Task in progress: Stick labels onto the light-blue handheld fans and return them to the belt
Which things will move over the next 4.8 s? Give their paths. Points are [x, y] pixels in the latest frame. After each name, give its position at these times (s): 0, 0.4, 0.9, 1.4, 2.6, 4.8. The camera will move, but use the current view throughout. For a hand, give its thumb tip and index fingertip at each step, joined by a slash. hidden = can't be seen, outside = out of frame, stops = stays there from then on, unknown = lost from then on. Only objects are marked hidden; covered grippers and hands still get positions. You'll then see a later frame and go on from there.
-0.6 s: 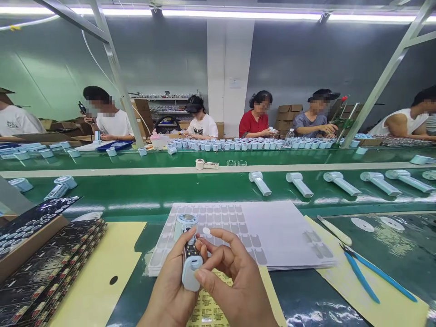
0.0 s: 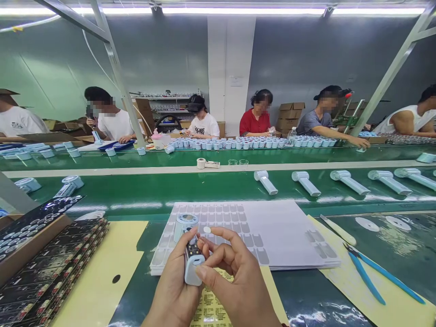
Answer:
light-blue handheld fan: [190, 249] [195, 256] [202, 254] [214, 261] [209, 244] [187, 181]
light-blue handheld fan: [68, 186] [68, 186] [68, 186] [68, 186] [68, 186] [125, 177]
grey sticker: [195, 272] [196, 282] [202, 284] hidden hidden hidden
small clear printed label: hidden hidden hidden [264, 293] [212, 274] hidden
left hand: [199, 230]/[196, 237] [201, 238]/[200, 238] [206, 240]/[207, 241] [232, 280]/[224, 263] [205, 236]/[210, 229] [126, 172]/[126, 174]
right hand: [200, 271]/[208, 235] [198, 273]/[222, 219] [221, 289]/[235, 228] [265, 282]/[267, 292] [214, 272]/[216, 278] unknown

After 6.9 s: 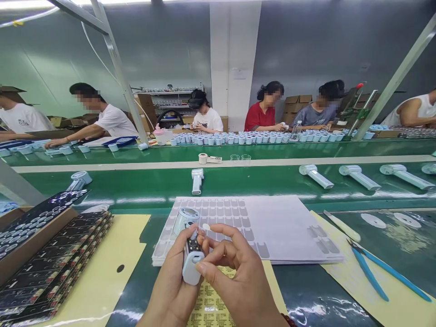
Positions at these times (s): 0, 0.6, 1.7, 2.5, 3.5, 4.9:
light-blue handheld fan: [190, 244] [190, 244] [200, 245] [205, 259] [203, 239] [181, 177]
grey sticker: [193, 270] [193, 270] [198, 288] hidden hidden hidden
small clear printed label: hidden hidden hidden [274, 309] [208, 263] hidden
left hand: [197, 229]/[196, 231] [197, 230]/[196, 231] [205, 240]/[208, 234] [225, 270]/[212, 246] [198, 229]/[203, 221] unknown
right hand: [200, 268]/[206, 233] [201, 266]/[207, 233] [243, 269]/[244, 238] [280, 299]/[284, 312] [210, 263]/[216, 270] unknown

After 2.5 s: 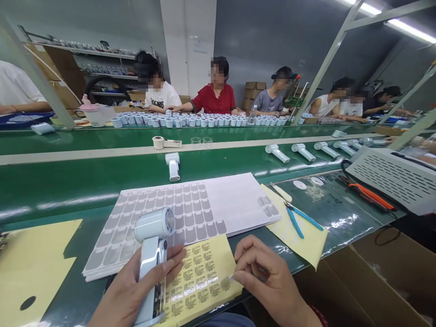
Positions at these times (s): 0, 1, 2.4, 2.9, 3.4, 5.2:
light-blue handheld fan: [153, 259] [150, 238] [151, 168] stops
light-blue handheld fan: hidden hidden hidden [21, 128] [13, 158] [118, 255]
grey sticker: hidden hidden hidden hidden [229, 217] [122, 290]
small clear printed label: [226, 282] [156, 263] hidden hidden hidden hidden
left hand: [180, 261]/[167, 239] [145, 227]/[153, 216] unknown
right hand: [231, 270]/[235, 280] [159, 262]/[165, 268] unknown

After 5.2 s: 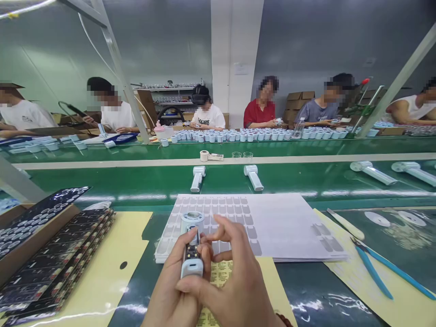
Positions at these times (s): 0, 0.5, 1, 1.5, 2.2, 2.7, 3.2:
light-blue handheld fan: [192, 243] [197, 259] [194, 259] [192, 258] [200, 244] [202, 237] [180, 190]
small clear printed label: hidden hidden [275, 314] [263, 302] [208, 263] [209, 257] hidden
left hand: [195, 232]/[198, 232] [224, 266]/[216, 252] unknown
right hand: [190, 276]/[209, 222] [255, 251]/[257, 261] [281, 307]/[282, 313] [269, 297]/[274, 303] [208, 264]/[212, 268] [211, 254]/[215, 259] [249, 203]/[245, 190]

